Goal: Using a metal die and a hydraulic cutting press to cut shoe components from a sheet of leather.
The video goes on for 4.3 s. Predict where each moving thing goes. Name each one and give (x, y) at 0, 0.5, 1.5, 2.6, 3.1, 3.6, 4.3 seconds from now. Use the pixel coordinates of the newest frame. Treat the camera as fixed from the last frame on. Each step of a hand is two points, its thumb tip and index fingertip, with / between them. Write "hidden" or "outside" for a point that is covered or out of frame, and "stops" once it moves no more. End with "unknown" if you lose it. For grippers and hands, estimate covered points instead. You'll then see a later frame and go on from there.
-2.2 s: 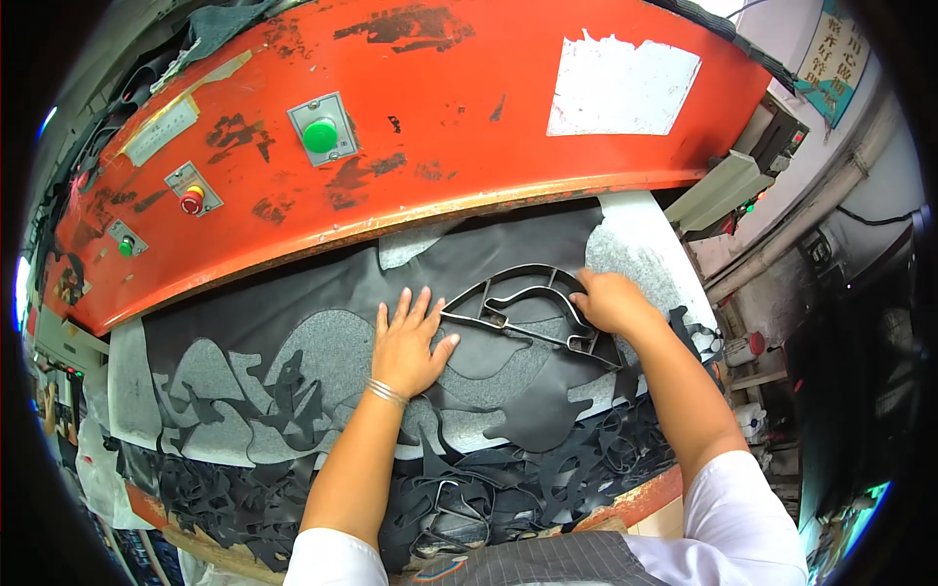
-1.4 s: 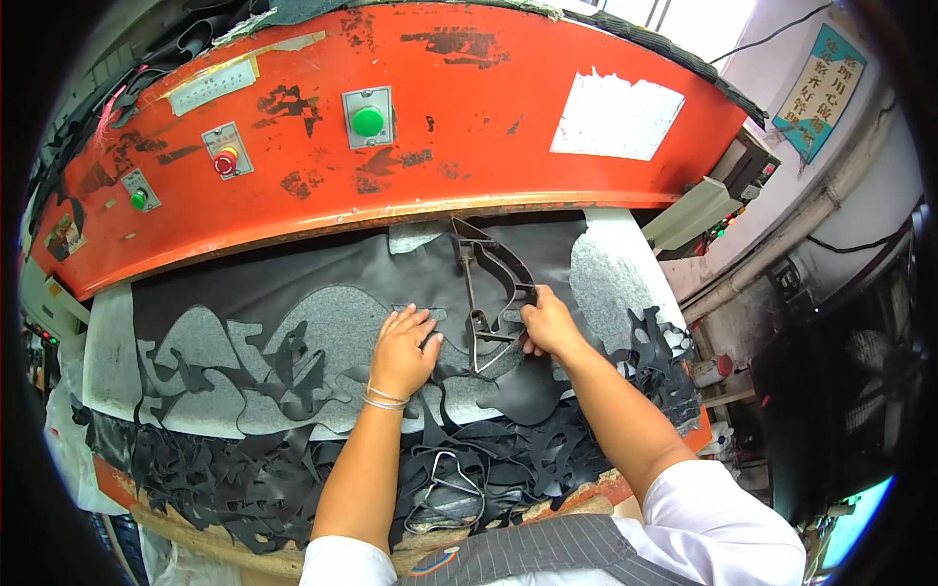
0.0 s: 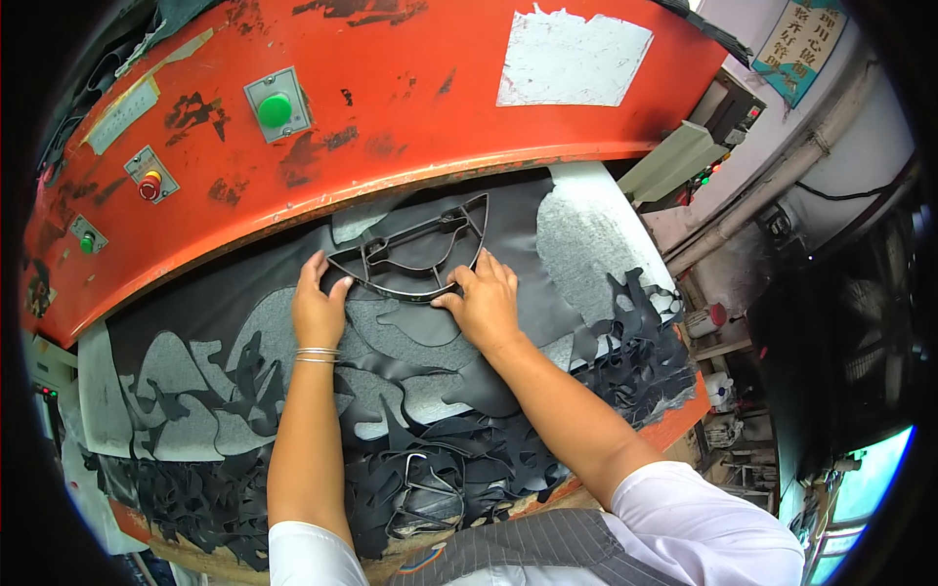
large crescent-shaped metal die: (415, 253) (416, 257) (422, 250) (418, 250) (415, 228) (448, 266) (476, 264)
left hand: (347, 281)/(320, 254) (345, 293)/(317, 254) (347, 292)/(328, 248) (339, 301)/(322, 256) (345, 288)/(323, 245) stops
right hand: (436, 302)/(452, 280) (463, 294)/(471, 254) (472, 282)/(483, 253) (468, 282)/(475, 240) (401, 293)/(398, 291) (467, 207)/(473, 196) (521, 275)/(529, 284)

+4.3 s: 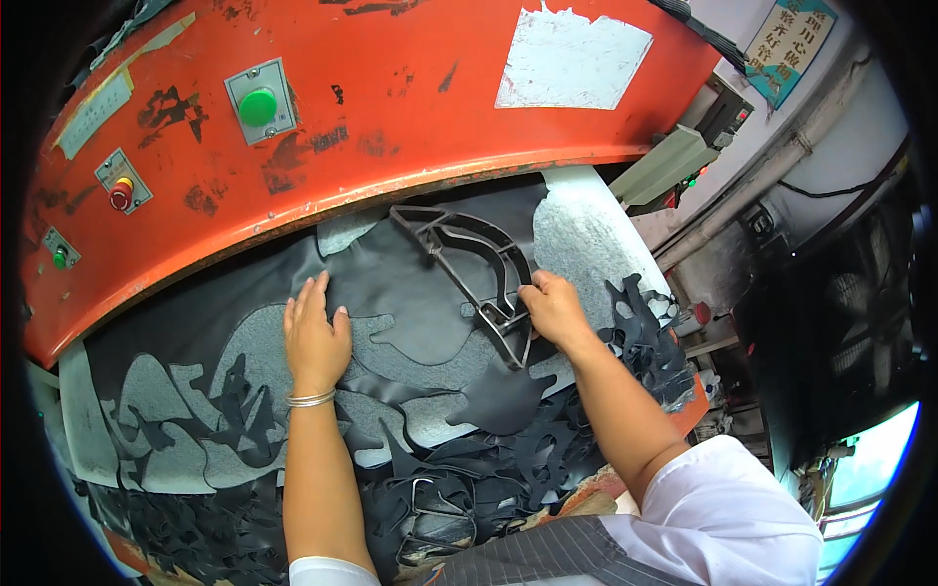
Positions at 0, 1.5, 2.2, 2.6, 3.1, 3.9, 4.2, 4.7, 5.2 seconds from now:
large crescent-shaped metal die: (472, 275) (448, 263) (455, 273) (441, 315) (441, 315) (441, 315) (441, 315) (479, 243) (739, 320)
sliding press table with white cutting board and wooden handle: (388, 439) (388, 439) (388, 439) (388, 439) (388, 439) (368, 460) (402, 457) stops
left hand: (338, 312)/(321, 273) (410, 364)/(407, 342) (426, 373)/(416, 353) (169, 371)/(152, 341) unknown
right hand: (522, 286)/(529, 295) (522, 229)/(513, 209) (528, 241)/(521, 216) (478, 315)/(483, 266) (290, 398)/(333, 366) (524, 565)/(519, 543) (468, 477)/(465, 421) (413, 299)/(424, 290) (748, 336)/(741, 312)

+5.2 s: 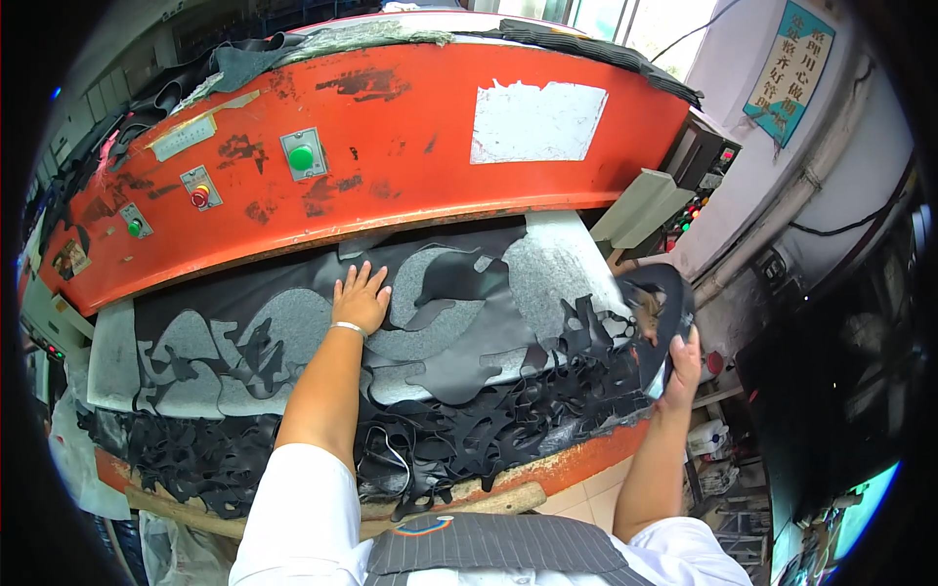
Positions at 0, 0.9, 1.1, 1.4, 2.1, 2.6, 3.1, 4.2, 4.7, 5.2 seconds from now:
large crescent-shaped metal die: (657, 319) (358, 555) (307, 569) (270, 546) (247, 503) (216, 481) stops
small oval metal die: hidden hidden hidden hidden hidden hidden (472, 396) (436, 358) (416, 368) (416, 368)
curved black leather piece: (668, 290) (316, 561) outside outside hidden hidden hidden hidden hidden hidden
left hand: (385, 292)/(380, 269) (293, 584)/(329, 583) outside unknown
right hand: (669, 335)/(666, 315) (411, 569)/(384, 541) (373, 581)/(351, 559) (340, 549)/(324, 543) (312, 521)/(289, 496) (342, 468)/(331, 438) (481, 409)/(482, 385) (449, 381)/(442, 345) (425, 382)/(441, 335) (337, 432)/(360, 409)

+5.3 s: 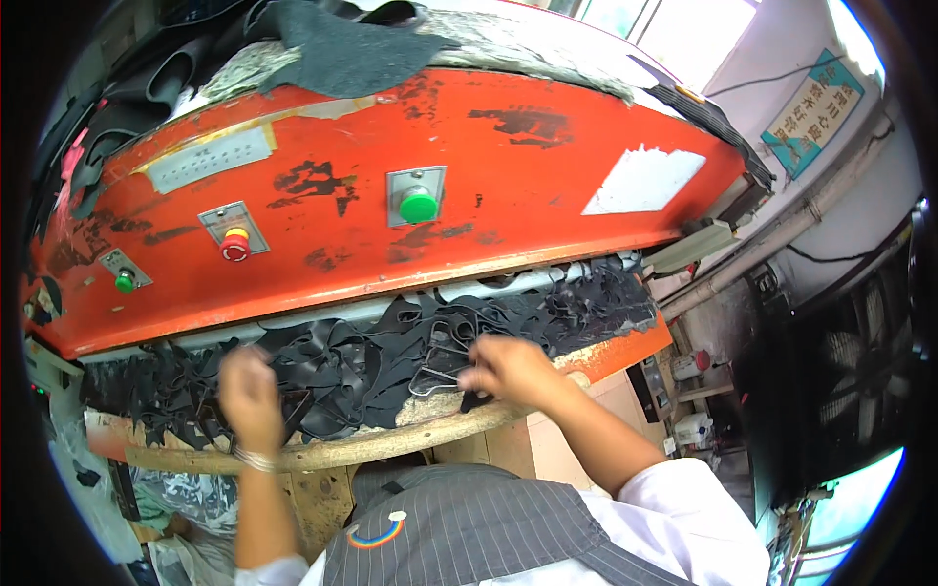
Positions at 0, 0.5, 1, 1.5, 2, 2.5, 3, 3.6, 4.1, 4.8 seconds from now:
small oval metal die: (487, 253) (487, 253) (495, 260) (495, 255) (494, 240) (494, 240) (494, 240) (524, 230) (516, 234) hidden
sliding press table with white cutting board and wooden handle: (374, 344) (394, 324) (401, 340) (392, 331) (373, 334) (373, 334) (406, 324) (420, 331) (412, 290) (410, 312)
left hand: (262, 372)/(247, 359) (388, 434)/(379, 429) (377, 443)/(367, 442) (385, 433)/(379, 434) (182, 293)/(173, 285) (254, 357)/(235, 348) (393, 435)/(382, 429) (378, 457)/(375, 439) (368, 398)/(366, 400) (138, 278)/(111, 270)
right hand: (464, 385)/(480, 358) (486, 398)/(486, 371) (495, 280)/(502, 254) (496, 271)/(499, 245) (460, 258)/(483, 209) (466, 390)/(479, 361) (495, 390)/(491, 359) (525, 260)/(525, 234) (524, 261)/(524, 228) (404, 193)/(433, 177)

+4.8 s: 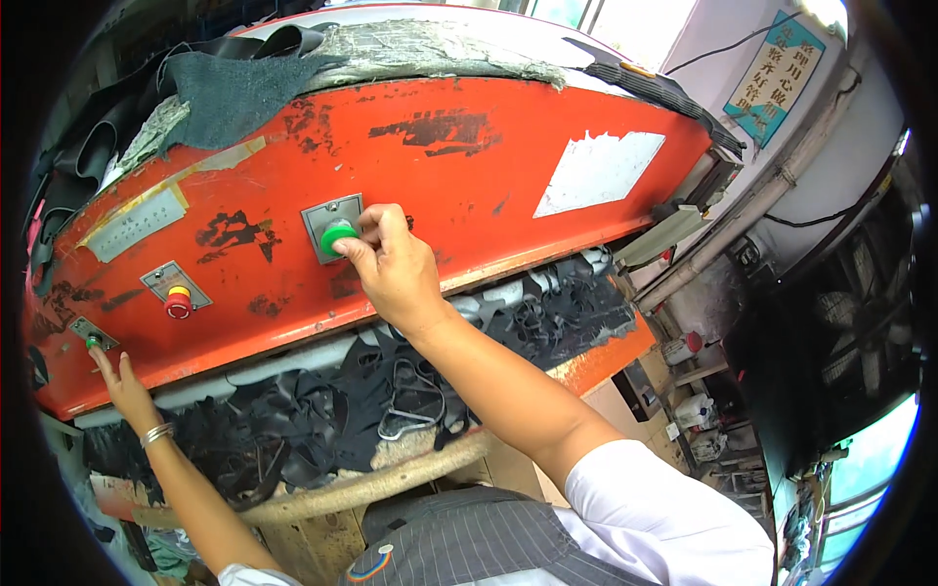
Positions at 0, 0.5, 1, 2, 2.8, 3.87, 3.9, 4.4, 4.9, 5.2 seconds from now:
small oval metal die: hidden hidden (481, 273) (486, 272) (500, 261) hidden hidden (492, 262) (500, 242) (500, 247)
sliding press table with white cutting board and wooden handle: (366, 374) (375, 377) (385, 357) (382, 377) (382, 377) (372, 364) (375, 365) (395, 364) (398, 357) (398, 349)
stack of small black leather pieces: hidden hidden hidden (429, 368) (317, 387) (366, 477) (368, 476) (367, 460) stops
left hand: (117, 352)/(93, 345) (379, 480)/(373, 474) (381, 442)/(370, 451) (418, 365)/(410, 368) (309, 364)/(306, 357) (379, 468)/(372, 471) (380, 467)/(372, 471) (380, 449)/(373, 456) stops
right hand: (343, 251)/(373, 228) (475, 463)/(473, 428) (477, 293)/(482, 265) (487, 298)/(492, 279) (496, 277)/(511, 239) (480, 459)/(477, 424) (481, 457)/(478, 423) (482, 273)/(503, 257) (498, 250)/(511, 235) (497, 266)/(507, 233)

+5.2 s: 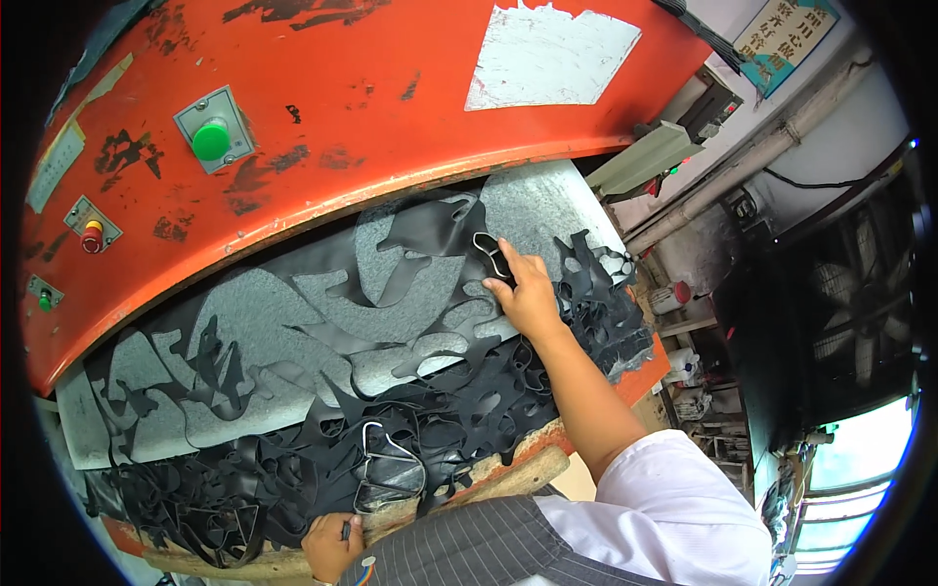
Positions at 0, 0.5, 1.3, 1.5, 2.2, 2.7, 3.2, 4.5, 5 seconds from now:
small oval metal die: (492, 256) (500, 263) (500, 263) (500, 263) (501, 241) (599, 336) (545, 335) (420, 310) hidden
black leather sheet with cutouts: (315, 278) (315, 278) (315, 278) (315, 278) (305, 270) (311, 264) (314, 262) (294, 343) (294, 343)
sliding press table with white cutting board and wooden handle: (366, 396) (309, 444) (338, 403) (332, 400) (354, 392) stops
stack of small black leather pieces: (346, 530) (112, 421) (371, 555) (374, 550) (388, 361) (391, 354) (421, 281) (122, 420) (84, 452)
left hand: (356, 520)/(351, 519) (102, 408)/(97, 394) (382, 549)/(378, 546) (383, 544)/(377, 543) (393, 366)/(386, 351) (400, 353)/(399, 344) (428, 291)/(412, 292) (116, 404)/(109, 388) (79, 443)/(64, 427)
right hand: (487, 283)/(503, 240) (370, 325)/(398, 259) (458, 511)/(477, 499) (459, 506)/(481, 497) (495, 249)/(519, 249) (584, 340)/(593, 340) (541, 343)/(554, 319) (412, 335)/(424, 284) (249, 386)/(273, 340)

